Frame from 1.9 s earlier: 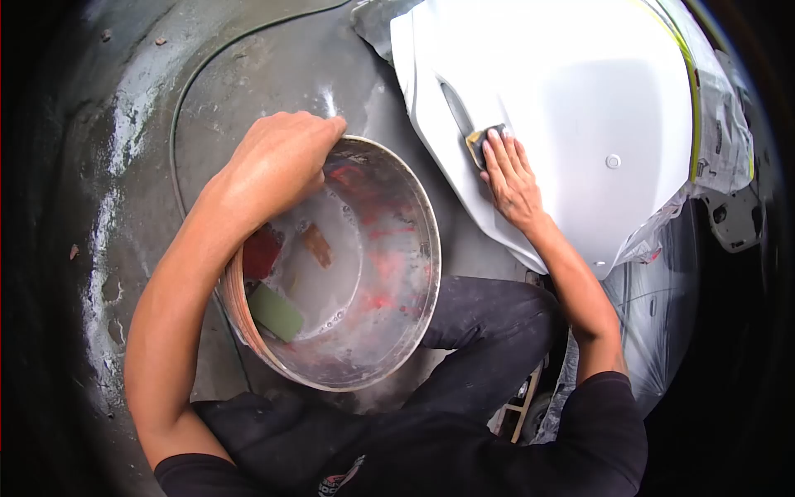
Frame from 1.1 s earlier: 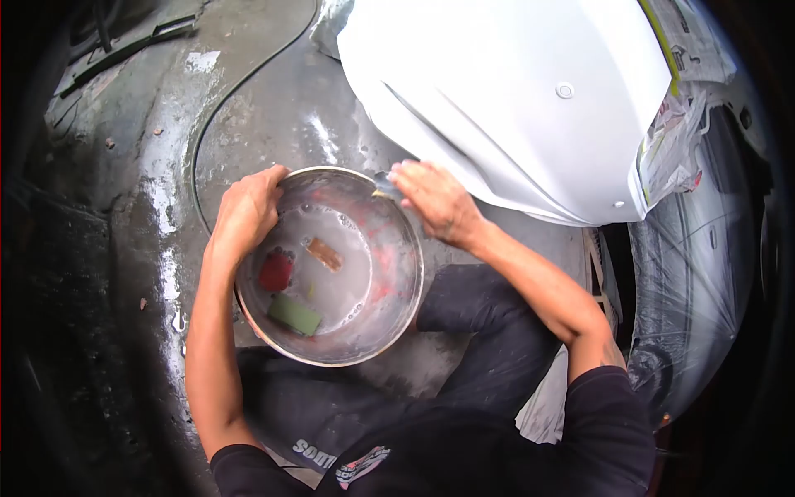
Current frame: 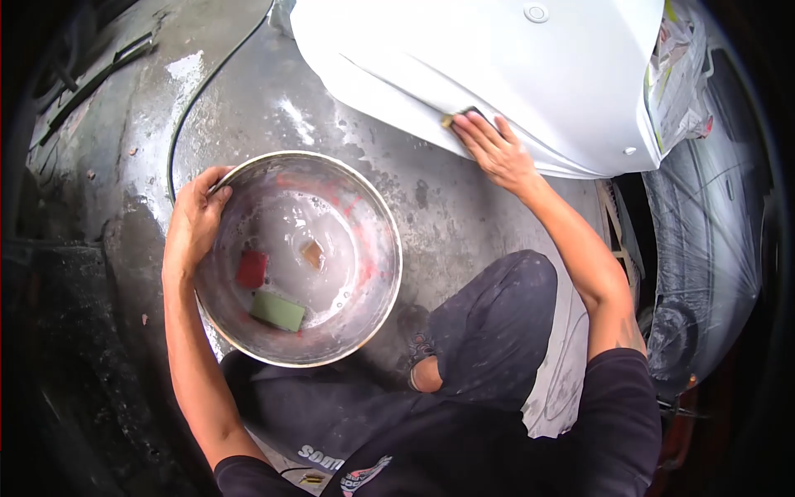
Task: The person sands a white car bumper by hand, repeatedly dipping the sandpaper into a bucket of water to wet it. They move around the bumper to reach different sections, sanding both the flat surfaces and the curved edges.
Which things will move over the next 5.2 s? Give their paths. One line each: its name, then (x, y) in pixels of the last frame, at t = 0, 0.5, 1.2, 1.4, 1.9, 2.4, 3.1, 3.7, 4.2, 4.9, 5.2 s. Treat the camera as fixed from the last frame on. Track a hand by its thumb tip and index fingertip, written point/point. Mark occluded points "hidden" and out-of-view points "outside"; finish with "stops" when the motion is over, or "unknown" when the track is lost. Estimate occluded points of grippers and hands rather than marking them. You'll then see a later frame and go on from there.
dark sandpaper with yellow backing: (463, 121) (495, 134) (371, 55) (469, 116) (455, 105) (429, 89) (425, 94) (479, 117) (424, 148) (358, 105) (347, 96)
right hand: (480, 142)/(459, 118) (496, 153)/(488, 130) (380, 92)/(367, 59) (458, 135)/(452, 107) (444, 131)/(439, 101) (423, 120)/(418, 86) (432, 121)/(422, 90) (475, 135)/(465, 110) (432, 171)/(419, 143) (366, 125)/(366, 93) (356, 116)/(360, 88)

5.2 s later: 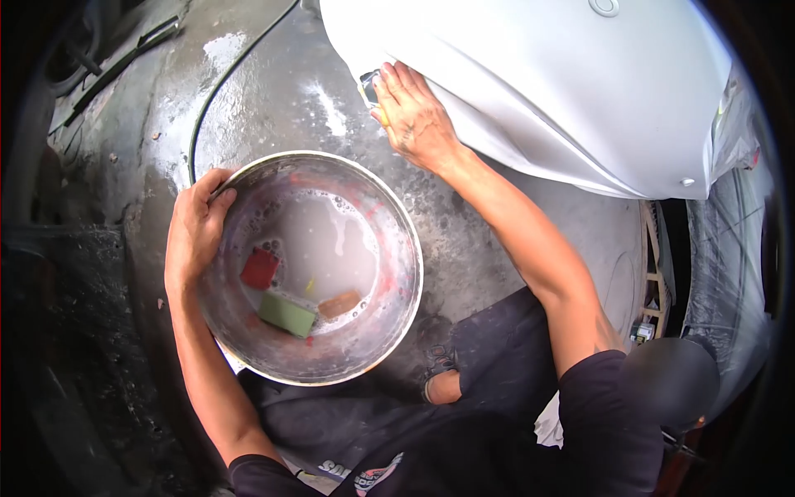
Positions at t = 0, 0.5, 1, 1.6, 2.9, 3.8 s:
paint-stained bucket: (309, 267) (307, 267) (311, 266) (315, 268) (285, 295) (289, 302)
dark sandpaper with yellow backing: (374, 88) (368, 84) (378, 88) (466, 135) (526, 187) (540, 193)
left hand: (231, 191)/(237, 177) (229, 188)/(234, 171) (230, 188)/(236, 175) (230, 185)/(235, 173) (221, 210)/(225, 202) (223, 218)/(225, 207)
right hand: (384, 111)/(389, 79) (371, 102)/(376, 67) (376, 109)/(387, 76) (465, 154)/(476, 125) (532, 159)/(492, 121) (540, 159)/(493, 131)

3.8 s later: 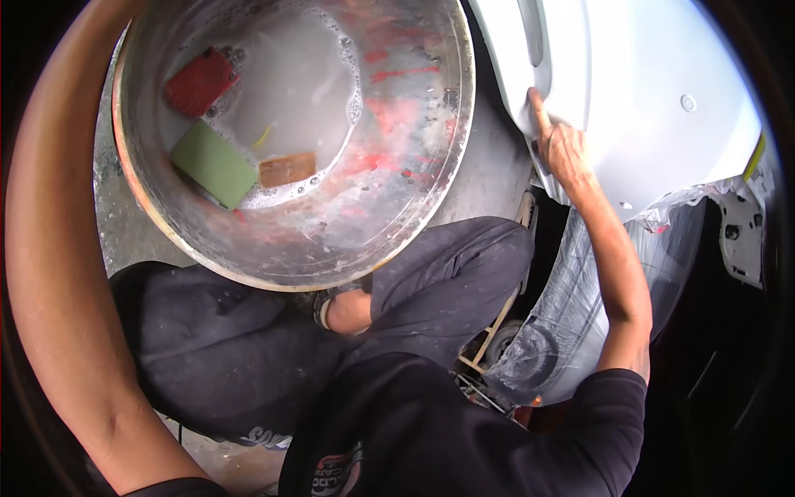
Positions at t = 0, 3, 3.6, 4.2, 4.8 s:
paint-stained bucket: (293, 124) hidden (338, 90) (294, 95) (297, 94)
dark sandpaper with yellow backing: (538, 149) hidden (521, 147) stops

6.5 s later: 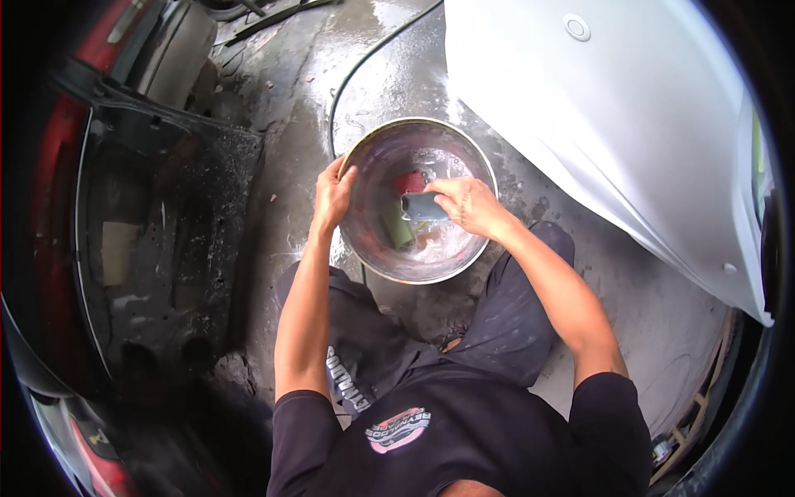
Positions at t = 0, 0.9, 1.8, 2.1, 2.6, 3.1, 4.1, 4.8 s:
paint-stained bucket: (416, 201) (401, 198) (400, 182) (400, 173) (401, 167) stops
dark sandpaper with yellow backing: (424, 206) (425, 168) (441, 30) (443, 16) (441, 8) (440, 5) (440, 31) (441, 3)
left hand: (354, 165)/(351, 151) (417, 154)/(429, 150) (445, 37)/(445, 29) (445, 24)/(446, 16) (443, 15)/(449, 10) (443, 10)/(447, 4) (442, 30)/(447, 22) (445, 10)/(448, 5)
right hand: (441, 200)/(434, 193) (455, 156)/(451, 143) (447, 136)/(454, 120) stops

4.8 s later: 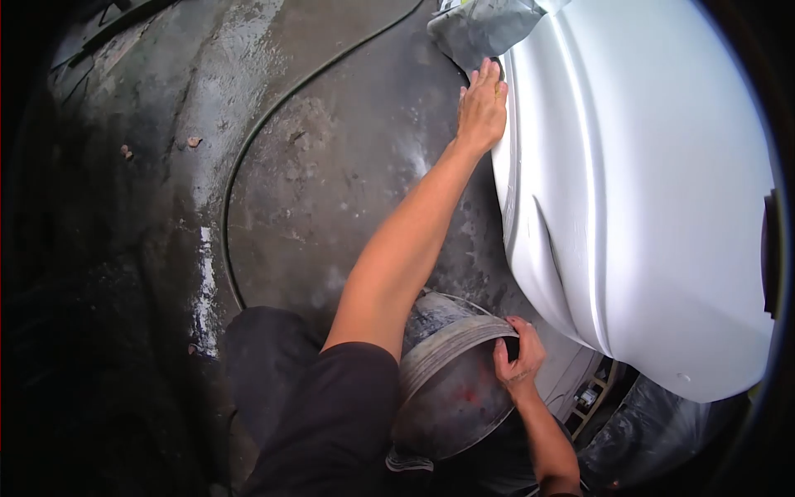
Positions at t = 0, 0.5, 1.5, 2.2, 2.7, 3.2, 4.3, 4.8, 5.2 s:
dark sandpaper with yellow backing: (492, 67) (487, 111) (500, 105) (496, 94) (500, 64) (499, 78) (504, 144) (492, 151) (481, 123)
left hand: (504, 93)/(494, 71) (491, 111)/(487, 96) (507, 129)/(498, 103) (504, 112)/(498, 90) (507, 85)/(502, 64) (507, 100)/(505, 77) (494, 145)/(505, 119) (517, 191)/(496, 131) (504, 153)/(497, 117)

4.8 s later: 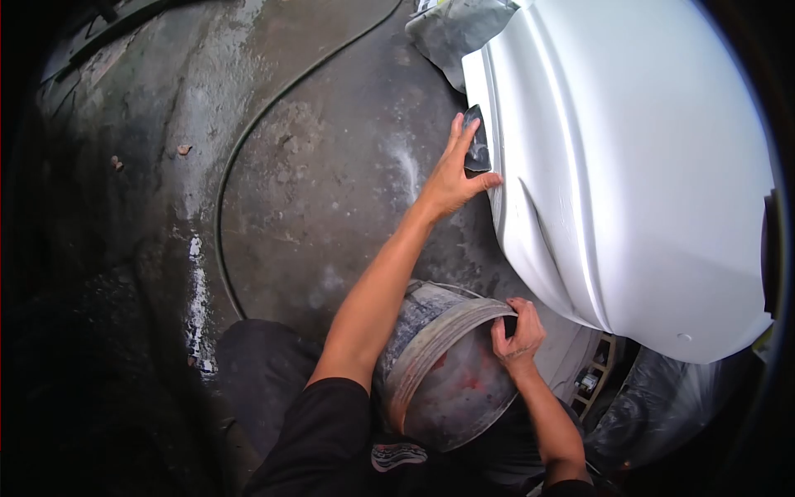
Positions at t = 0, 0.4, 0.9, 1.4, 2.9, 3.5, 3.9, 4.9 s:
dark sandpaper with yellow backing: (476, 139) (464, 114) (474, 131) (482, 142) (473, 118) (470, 103) (471, 92) (465, 94)
left hand: (503, 173)/(478, 120) (487, 140)/(478, 108) (490, 166)/(491, 136) (489, 171)/(489, 134) (487, 141)/(489, 109) (486, 118)/(487, 90) (486, 107)/(486, 80) (488, 117)/(486, 86)

